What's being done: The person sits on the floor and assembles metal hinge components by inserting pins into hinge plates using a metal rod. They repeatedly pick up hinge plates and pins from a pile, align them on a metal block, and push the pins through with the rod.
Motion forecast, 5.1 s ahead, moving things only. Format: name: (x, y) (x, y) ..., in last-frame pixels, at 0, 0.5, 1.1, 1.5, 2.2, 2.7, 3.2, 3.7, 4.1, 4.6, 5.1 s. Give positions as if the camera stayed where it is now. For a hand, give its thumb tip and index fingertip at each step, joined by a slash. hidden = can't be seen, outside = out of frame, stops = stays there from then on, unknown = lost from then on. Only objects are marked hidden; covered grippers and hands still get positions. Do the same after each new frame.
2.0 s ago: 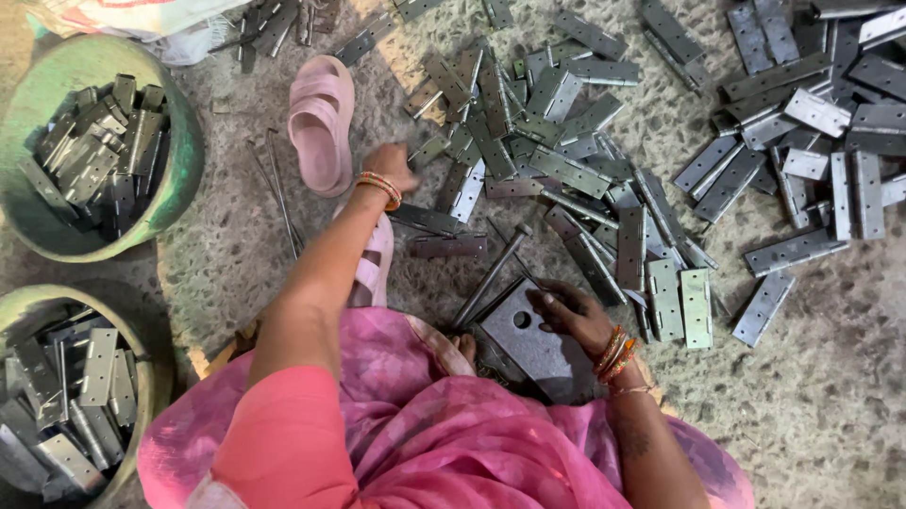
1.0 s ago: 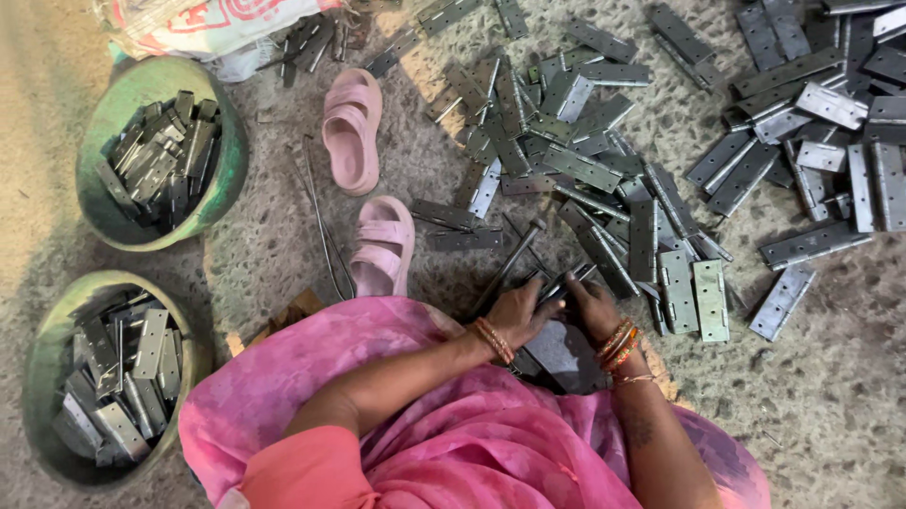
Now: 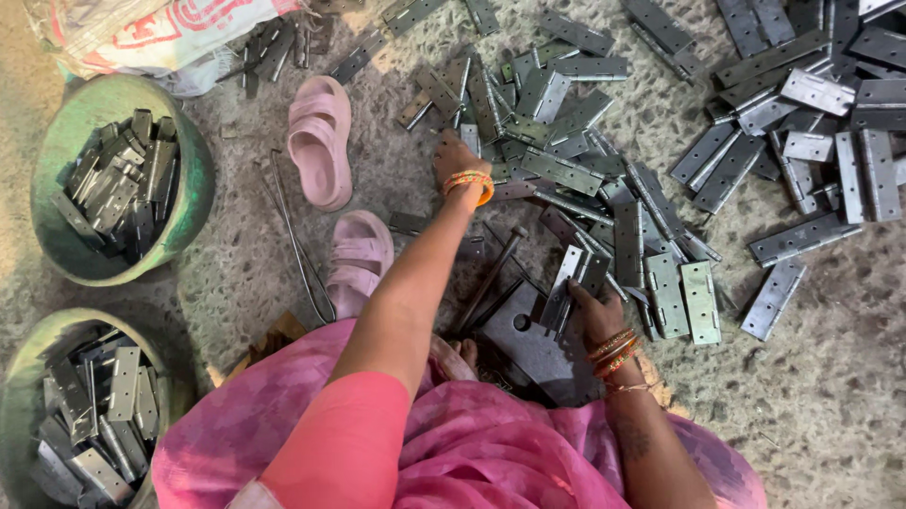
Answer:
stack of metal hinges: (572, 288) (564, 278) (562, 286) (561, 289) (560, 281) (554, 294) (570, 290) (540, 284) (551, 301) (555, 301) (541, 281)
left hand: (483, 162)/(451, 139) (494, 206)/(485, 197) (549, 157)/(551, 118) (547, 176)/(559, 138) (505, 219)/(499, 200) (511, 191)/(524, 161) (509, 200)/(512, 177) (544, 266)/(543, 237) (538, 122)/(521, 96) (514, 126)/(513, 108) (518, 253)/(516, 242)
right hand: (573, 283)/(573, 276) (572, 261)/(562, 261) (564, 280)/(564, 275) (563, 282)/(564, 280) (560, 268)/(561, 265) (554, 281)/(560, 281) (566, 277)/(574, 272) (576, 271)/(560, 267) (553, 287)/(552, 283) (555, 282)/(557, 276) (573, 266)/(557, 260)

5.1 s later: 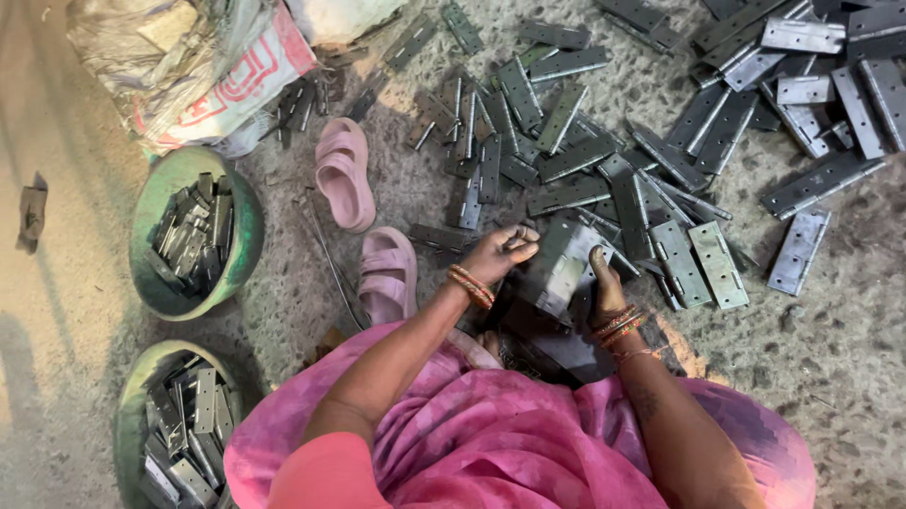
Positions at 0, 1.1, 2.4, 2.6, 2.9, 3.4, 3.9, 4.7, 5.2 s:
stack of metal hinges: (563, 271) (576, 278) (600, 298) (610, 292) (603, 295) (596, 298) (593, 296) (597, 295) (606, 303)
thick metal rod with a head: (506, 273) (506, 273) (506, 273) (506, 273) (515, 255) (510, 240) (461, 309) (538, 312) (560, 301)
left hand: (535, 246)/(532, 237) (505, 213)/(510, 220) (585, 299)/(598, 263) (586, 296)/(599, 246) (509, 259)/(513, 258) (515, 264)/(509, 258) (493, 315)/(479, 289) (541, 321)/(533, 289) (554, 322)/(549, 290)
right hand: (594, 252)/(579, 250) (575, 259)/(575, 254) (568, 311)/(591, 273) (570, 307)/(594, 271) (567, 303)/(584, 273) (559, 304)/(574, 277) (560, 305)/(579, 272) (565, 303)/(587, 266) (569, 298)/(594, 257)

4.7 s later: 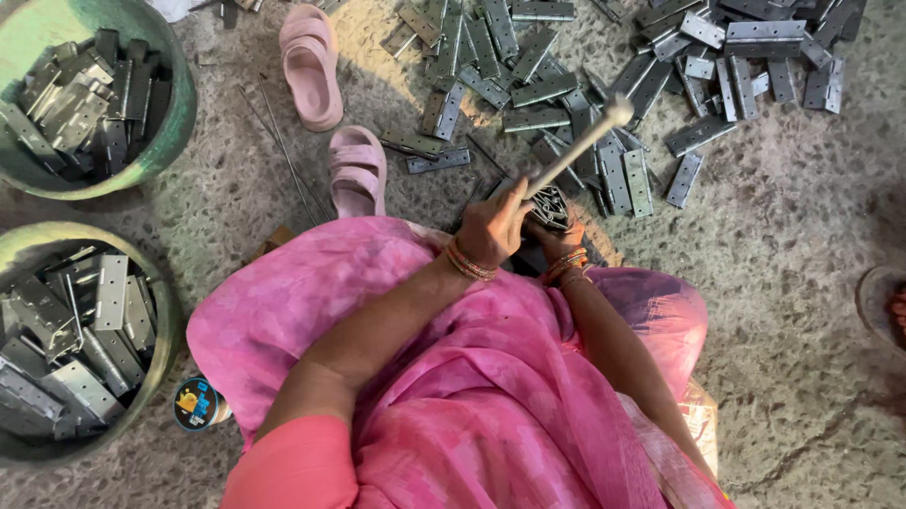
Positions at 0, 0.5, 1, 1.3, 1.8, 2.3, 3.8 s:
thick metal rod with a head: (571, 153) (603, 131) (564, 191) (548, 212) (572, 208) (543, 138) (529, 188)
left hand: (525, 204)/(526, 173) (541, 200)/(542, 171) (526, 226)/(525, 207) (519, 241)/(518, 224) (528, 244)/(540, 216) (508, 198)/(505, 176) (504, 212)/(503, 200)

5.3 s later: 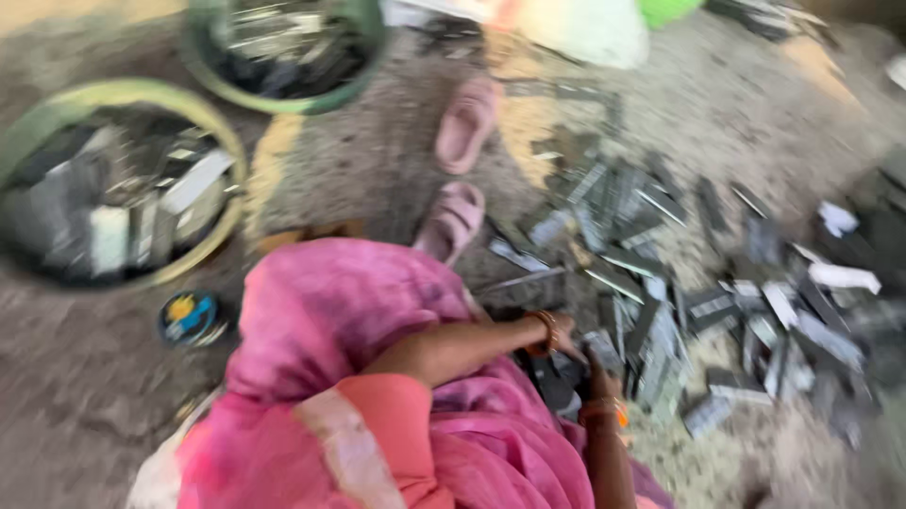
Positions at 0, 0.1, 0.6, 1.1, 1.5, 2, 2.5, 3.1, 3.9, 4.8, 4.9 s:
stack of metal hinges: (597, 351) (588, 328) (444, 147) (268, 31) (285, 38) stops
left hand: (591, 373)/(565, 340) (590, 351)/(561, 324) (447, 166)/(437, 146) (290, 5)/(291, 36) (454, 114)/(478, 106) (594, 323)/(625, 326) (645, 441)/(687, 448) (638, 377)/(670, 365) (548, 401)/(589, 403) (512, 187)/(511, 164) (435, 171)/(420, 155)
right hand: (569, 368)/(581, 325) (567, 329)/(587, 318) (461, 144)/(472, 150) (385, 98)/(391, 76) (508, 193)/(515, 168) (612, 347)/(630, 340) (647, 428)/(671, 423) (681, 304)/(687, 291) (585, 403)/(589, 389) (631, 396)/(624, 393) (656, 400)/(648, 393)

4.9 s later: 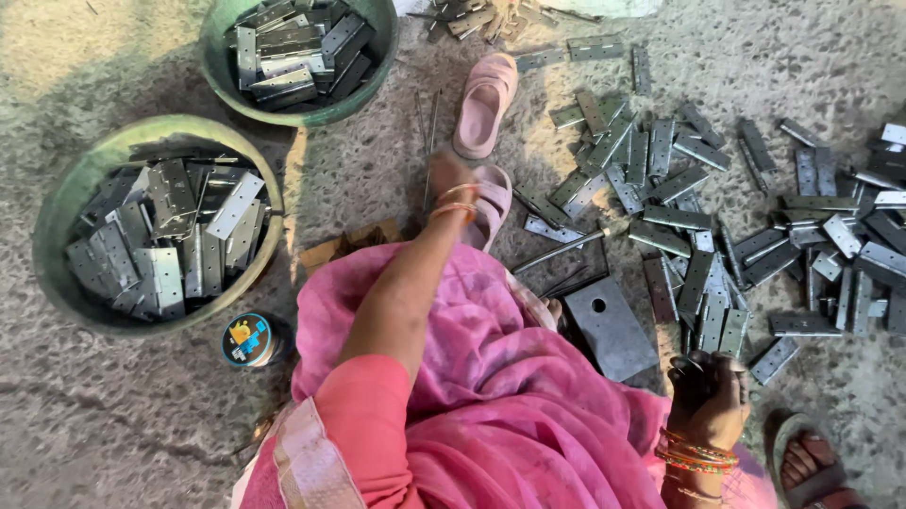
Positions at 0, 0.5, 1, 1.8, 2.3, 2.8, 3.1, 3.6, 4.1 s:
pair of thin metal rods: (429, 153) (424, 157) (422, 97) (526, 149) (571, 73) (556, 130) (535, 196) (637, 68) (544, 180)
pink sandal: (484, 106) (484, 106) (484, 106) (487, 115) (503, 121) stops
left hand: (458, 159)/(441, 145) (415, 203)/(414, 208) (430, 168)/(413, 145) (508, 184)/(504, 178) (550, 114)/(551, 90) (522, 179)/(544, 144) (464, 243)/(497, 208) (594, 105)/(601, 94) (468, 216)/(496, 193)
right hand: (728, 365)/(718, 359) (694, 350)/(691, 355) (647, 314)/(691, 336) (630, 319)/(667, 338) (626, 331)/(663, 348) (622, 327)/(660, 345) (623, 323)/(659, 342) (622, 335)/(655, 350) (621, 322)/(656, 337)

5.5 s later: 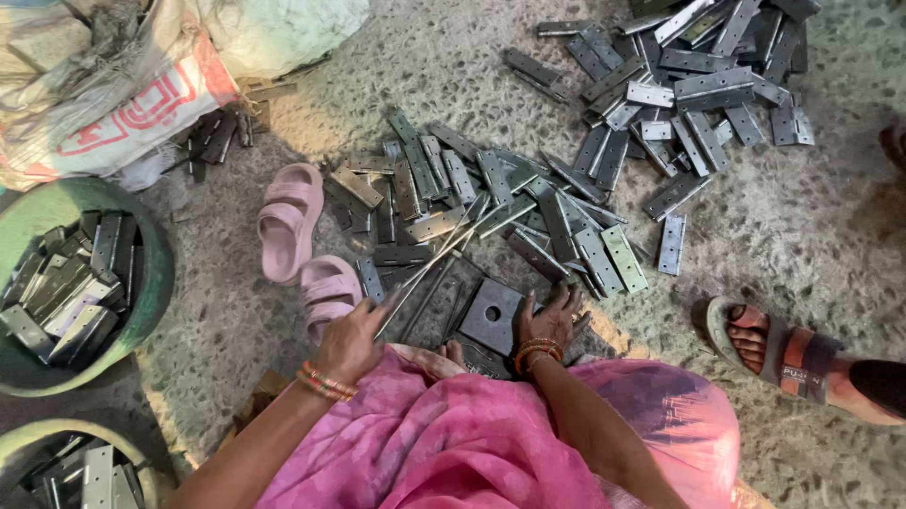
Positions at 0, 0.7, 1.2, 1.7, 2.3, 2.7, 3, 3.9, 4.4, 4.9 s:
pair of thin metal rods: (432, 264) (506, 226) (504, 239) (514, 255) (507, 277) (583, 253) (557, 281) (561, 267) (571, 178) (579, 150)
left hand: (378, 336)/(396, 294) (459, 283)/(481, 252) (452, 290)/(479, 256) (457, 278)/(472, 247) (439, 344)/(460, 306) (541, 280)/(566, 256) (495, 318)/(528, 291) (512, 268)/(533, 263) (510, 224)/(533, 198) (530, 175)/(540, 168)
right hand: (531, 294)/(566, 283) (531, 289)/(567, 277) (625, 247)/(633, 244) (681, 257)/(681, 263) (753, 306)/(730, 269) (791, 320)/(763, 282) (787, 332)/(758, 289) (772, 292)/(748, 267) (752, 293)/(728, 268) (751, 286)/(725, 265)

